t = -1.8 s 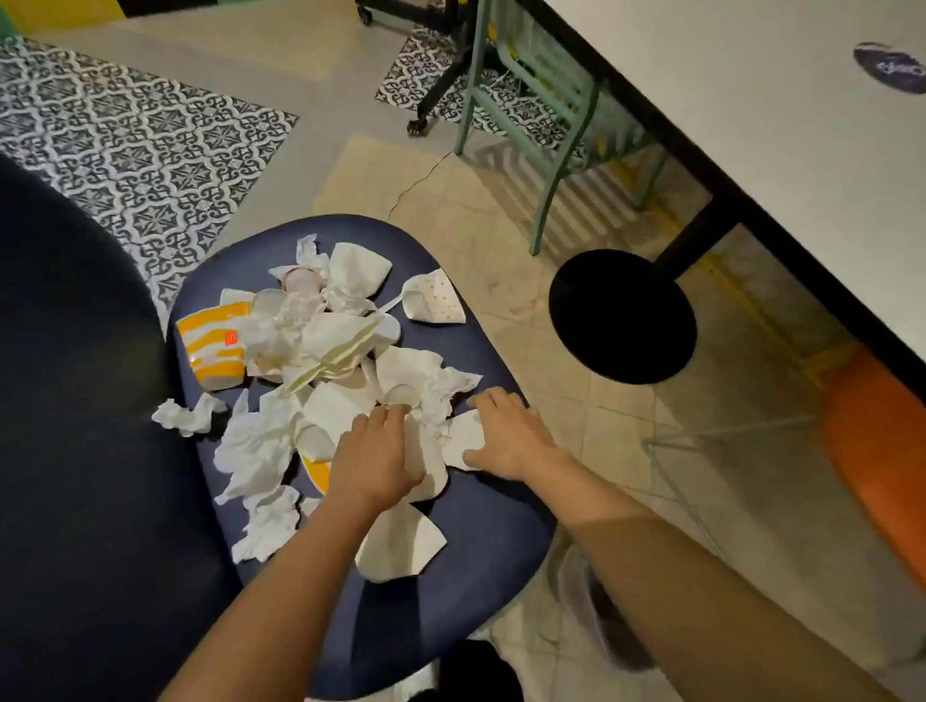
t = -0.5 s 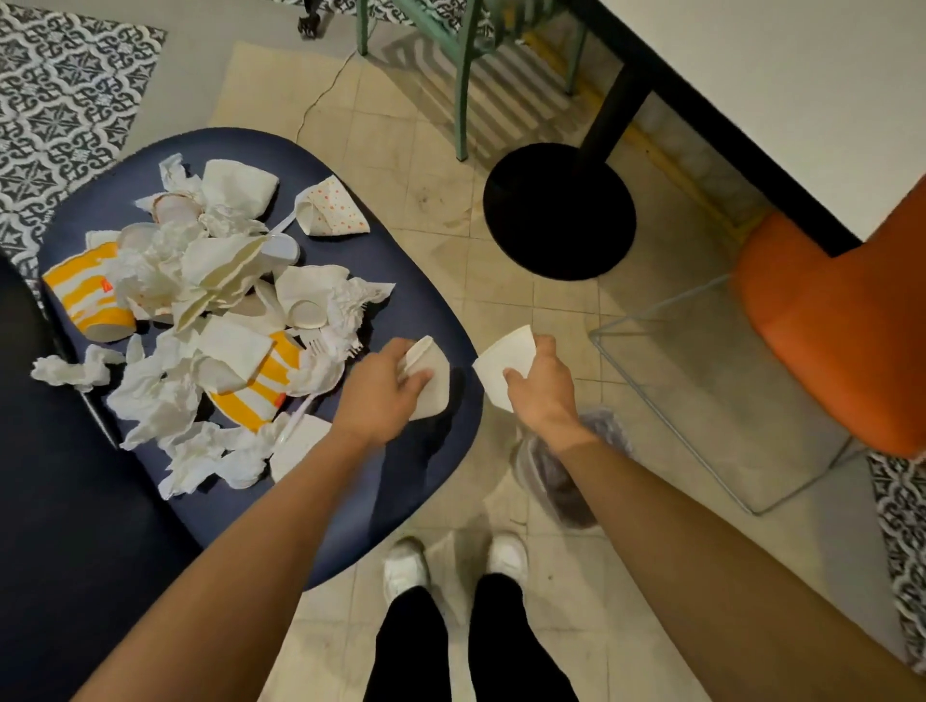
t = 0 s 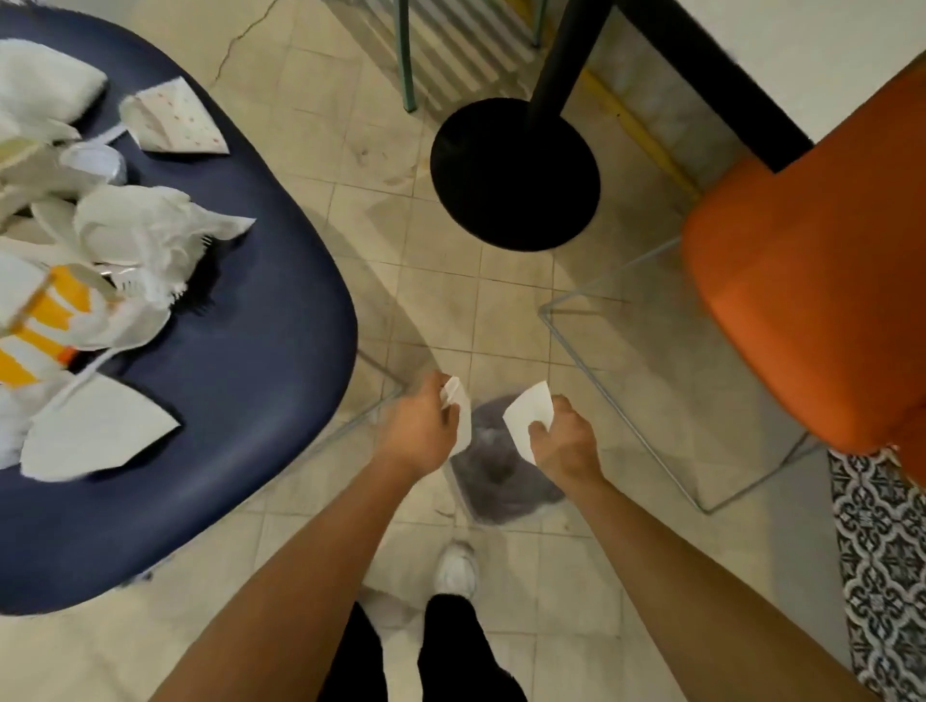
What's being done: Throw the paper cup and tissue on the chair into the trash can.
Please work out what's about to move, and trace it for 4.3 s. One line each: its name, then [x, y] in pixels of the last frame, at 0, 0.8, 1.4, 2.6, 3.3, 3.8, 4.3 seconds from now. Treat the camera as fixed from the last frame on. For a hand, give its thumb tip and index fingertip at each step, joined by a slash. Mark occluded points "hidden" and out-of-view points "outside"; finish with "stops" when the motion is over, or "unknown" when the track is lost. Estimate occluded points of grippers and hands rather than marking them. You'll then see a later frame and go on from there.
flattened white paper cup: [457, 412] [495, 440] hidden hidden hidden hidden hidden
flattened white paper cup: [528, 418] [502, 446] hidden hidden hidden hidden hidden
flattened white paper cup: [93, 428] [93, 428] [93, 428] [128, 420] [139, 412] [153, 371] [206, 336]
small crumpled white tissue: [12, 427] [12, 427] [12, 427] [12, 427] [12, 427] [85, 405] [74, 371]
left hand: [454, 398]/[446, 378] [483, 436]/[484, 421] [476, 426]/[485, 408] [71, 429]/[38, 397] [90, 433]/[43, 391] [65, 415]/[50, 388] [23, 386]/[23, 341]
right hand: [534, 419]/[552, 398] [493, 455]/[503, 427] [500, 434]/[501, 417] [112, 370]/[122, 343] [74, 425]/[125, 400] [85, 363]/[129, 359] [149, 320]/[199, 329]

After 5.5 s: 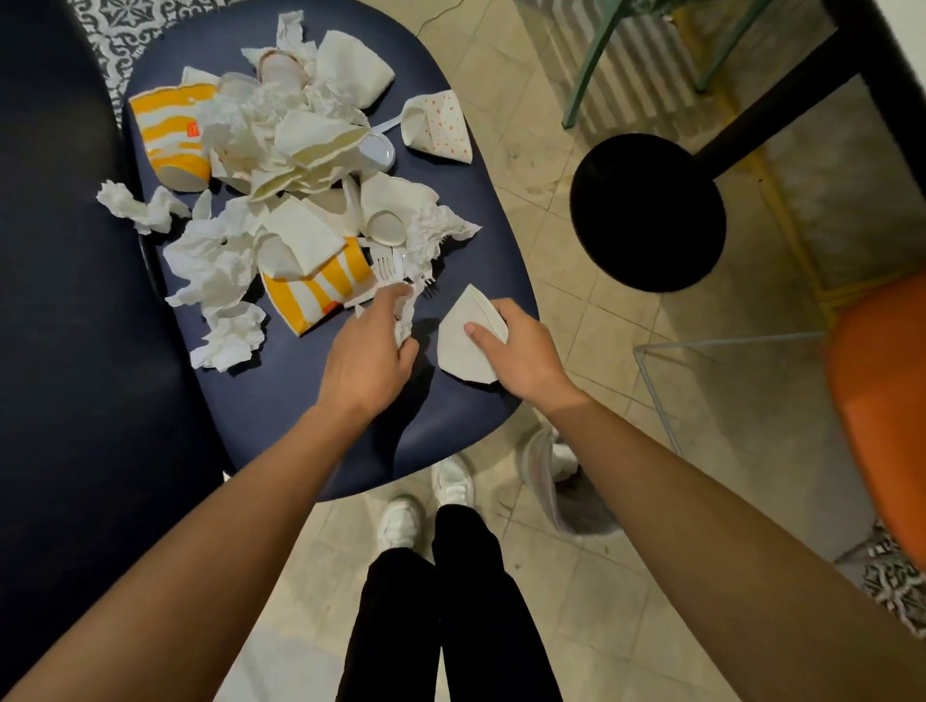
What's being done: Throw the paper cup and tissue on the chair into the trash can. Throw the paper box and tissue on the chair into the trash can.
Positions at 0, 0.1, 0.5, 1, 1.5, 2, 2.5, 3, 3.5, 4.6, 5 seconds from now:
flattened white paper cup: [470, 336] [488, 345] [603, 402] [638, 470] [603, 460] [578, 455] hidden hidden hidden hidden hidden
small crumpled white tissue: [402, 314] [429, 326] [548, 407] [615, 471] [595, 465] [550, 449] hidden hidden hidden hidden hidden
white plastic spoon: [382, 322] [382, 322] [382, 322] [382, 322] [382, 322] [382, 322] [382, 322] [382, 322] [382, 322] [391, 299] [379, 254]
left hand: [411, 335]/[407, 286] [428, 348]/[439, 305] [558, 409]/[547, 398] [611, 472]/[616, 462] [606, 466]/[588, 459] [567, 490]/[563, 447] [595, 469]/[600, 449] [605, 439]/[605, 415] [460, 349]/[455, 321] [383, 307]/[381, 293] [383, 262]/[372, 266]
right hand: [467, 321]/[482, 304] [487, 331]/[503, 313] [607, 392]/[620, 375] [644, 471]/[649, 461] [596, 473]/[600, 455] [574, 475]/[583, 447] [609, 466]/[606, 449] [621, 423]/[614, 400] [505, 334]/[501, 311] [420, 257]/[439, 243] [444, 239]/[452, 223]

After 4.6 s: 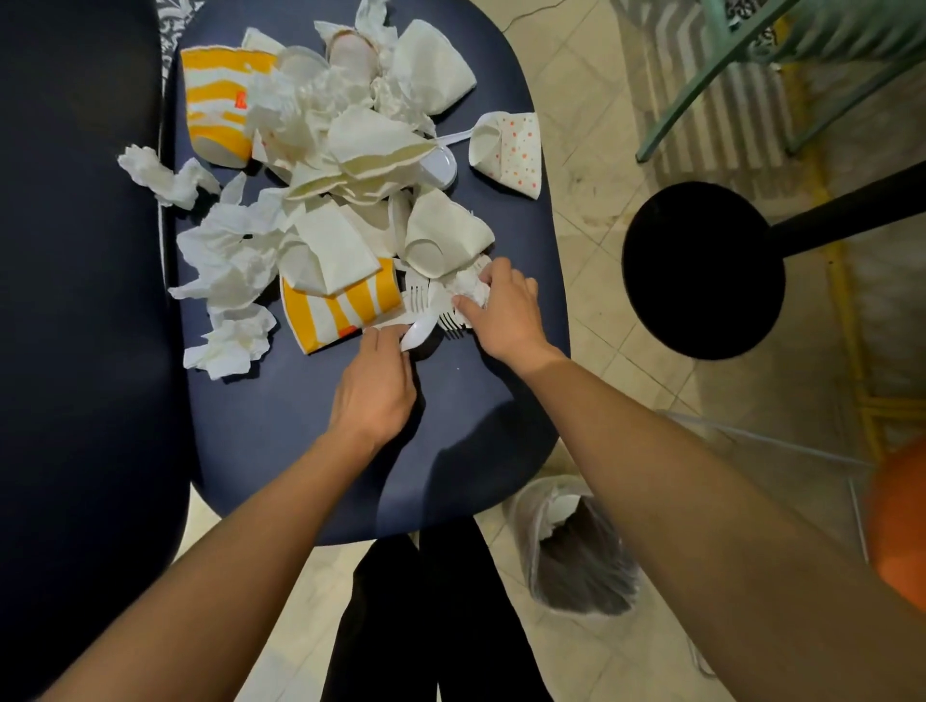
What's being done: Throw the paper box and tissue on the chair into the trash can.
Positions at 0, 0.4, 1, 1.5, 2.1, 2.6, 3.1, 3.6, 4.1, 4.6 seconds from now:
white plastic spoon: [415, 334] [413, 285] [419, 235] [426, 231] hidden hidden [504, 318] [630, 457] [609, 515] [571, 517]
crumpled white tissue: [472, 284] [493, 274] [492, 231] [535, 215] [567, 238] [570, 250] [604, 331] [707, 467] [675, 550] [604, 527]
crushed white paper cup: [444, 233] [444, 233] [451, 231] [480, 229] [519, 259] [523, 272] [558, 357] [666, 488] [643, 563] [588, 534]
left hand: [404, 347]/[406, 327] [415, 300]/[402, 301] [427, 251]/[403, 220] [443, 252]/[416, 231] [446, 277]/[428, 254] [444, 272]/[431, 279] [517, 330]/[474, 333] [640, 464]/[594, 467] [618, 530]/[593, 525] [574, 539]/[561, 535]
right hand: [458, 295]/[481, 282] [488, 284]/[502, 270] [461, 220]/[476, 245] [501, 221]/[507, 217] [536, 241]/[542, 234] [539, 255]/[546, 244] [589, 333]/[593, 320] [692, 470]/[691, 463] [663, 555]/[670, 547] [598, 533]/[614, 527]

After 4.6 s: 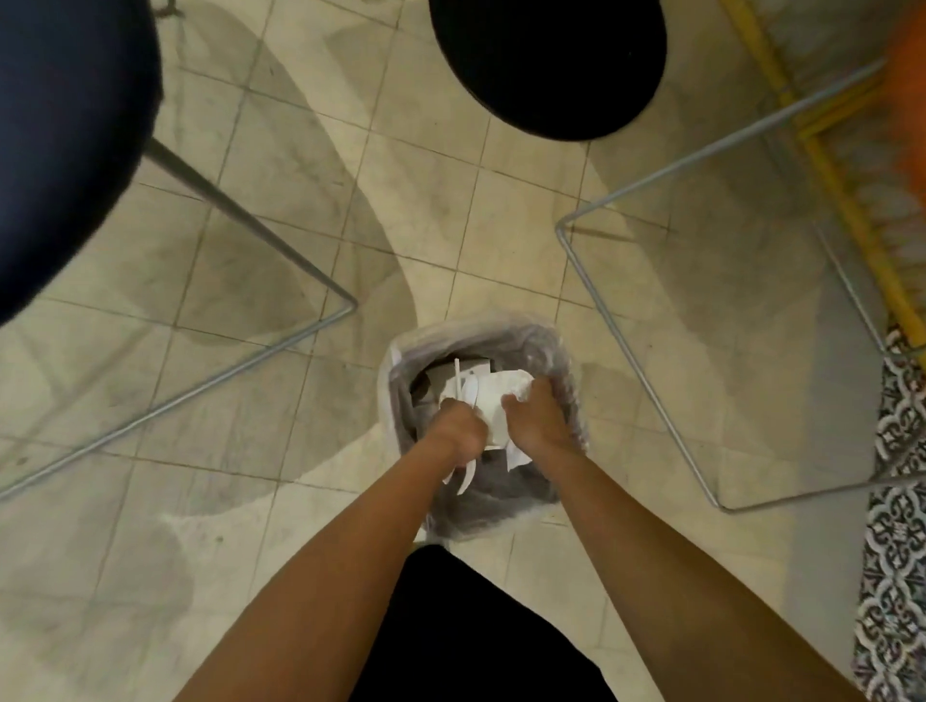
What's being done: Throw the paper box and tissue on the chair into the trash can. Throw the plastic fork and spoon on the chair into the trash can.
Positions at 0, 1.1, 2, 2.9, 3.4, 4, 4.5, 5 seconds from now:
left hand: [476, 420]/[465, 424] [448, 403]/[449, 373] outside outside outside outside outside outside
right hand: [509, 396]/[534, 380] [484, 387]/[488, 365] outside outside outside outside outside outside

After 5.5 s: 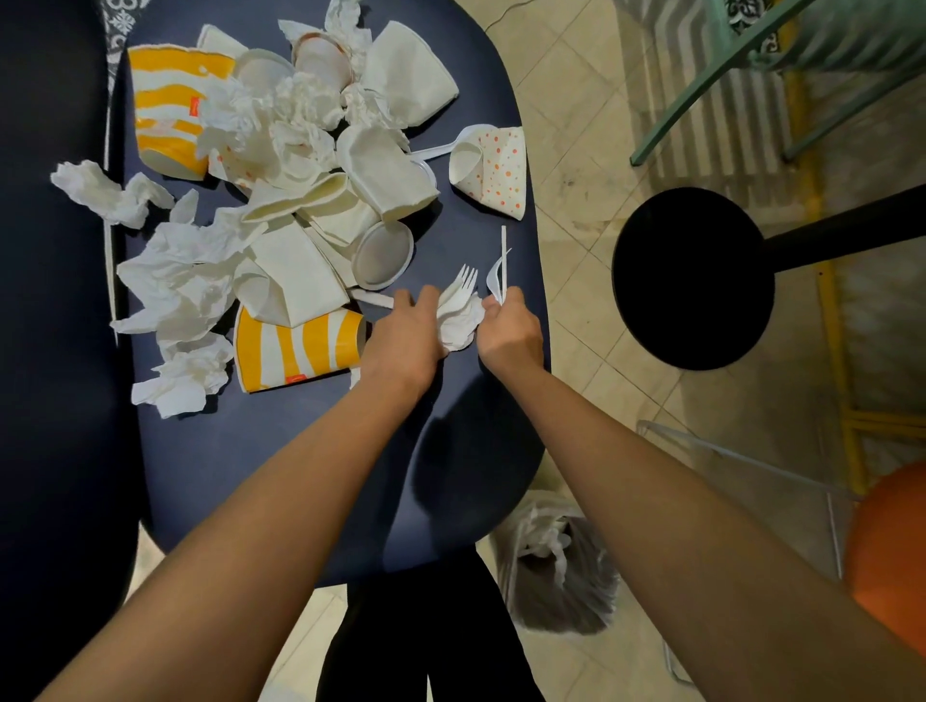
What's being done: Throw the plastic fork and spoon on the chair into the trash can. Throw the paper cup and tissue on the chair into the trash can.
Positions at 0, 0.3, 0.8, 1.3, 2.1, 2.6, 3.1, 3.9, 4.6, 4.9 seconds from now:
white plastic forks with napkin: [456, 304] [466, 314] [480, 337] [607, 468] [606, 580] [564, 555] [549, 529] hidden hidden hidden
white plastic forks: [499, 272] [493, 289] [508, 332] [627, 468] [644, 590] [590, 561] [572, 540] hidden hidden hidden
left hand: [437, 341]/[429, 301] [437, 333]/[440, 317] [476, 351]/[459, 358] [585, 458]/[575, 480] [598, 579]/[579, 571] [543, 567]/[555, 581] [549, 542]/[542, 543] [576, 574]/[582, 558] [493, 528]/[486, 478] [354, 444]/[333, 389]
right hand: [493, 298]/[499, 304] [486, 313]/[490, 318] [478, 329]/[470, 349] [584, 452]/[552, 436] [619, 571]/[610, 565] [569, 555]/[568, 552] [552, 536]/[546, 537] [596, 566]/[591, 553] [518, 510]/[516, 484] [407, 438]/[413, 406]

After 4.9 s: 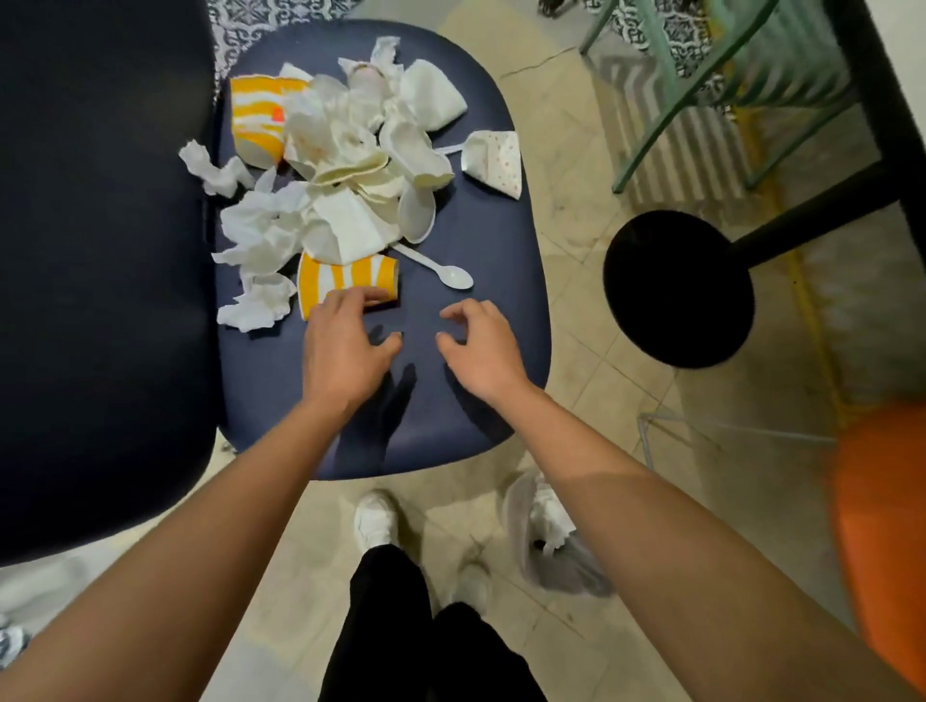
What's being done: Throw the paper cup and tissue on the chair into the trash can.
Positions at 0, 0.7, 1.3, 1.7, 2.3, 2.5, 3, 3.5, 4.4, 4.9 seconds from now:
yellow striped paper cup: [347, 281] [329, 280] [328, 303] [347, 302] [364, 293] [366, 291] [403, 300] [542, 373] [626, 517] [573, 504]
crumpled white tissue: [256, 302] [272, 287] [275, 303] [267, 276] [291, 275] [290, 274] [340, 294] [484, 368] [589, 503] hidden
large crumpled white tissue: [260, 227] [260, 227] [237, 235] [221, 222] [228, 234] [226, 231] [228, 232] [228, 232] hidden hidden
left hand: [396, 330]/[380, 290] [287, 307]/[271, 277] [279, 316]/[272, 307] [282, 288]/[266, 256] [290, 281]/[274, 273] [287, 274]/[280, 292] [337, 306]/[352, 267] [483, 370]/[492, 364] [601, 518]/[580, 505] [560, 524]/[555, 490]
right hand: [436, 332]/[439, 314] [352, 302]/[343, 254] [342, 331]/[350, 272] [361, 324]/[362, 282] [374, 316]/[378, 281] [373, 316]/[380, 281] [394, 325]/[412, 292] [529, 398]/[556, 376] [617, 536]/[633, 524] [568, 521]/[582, 508]

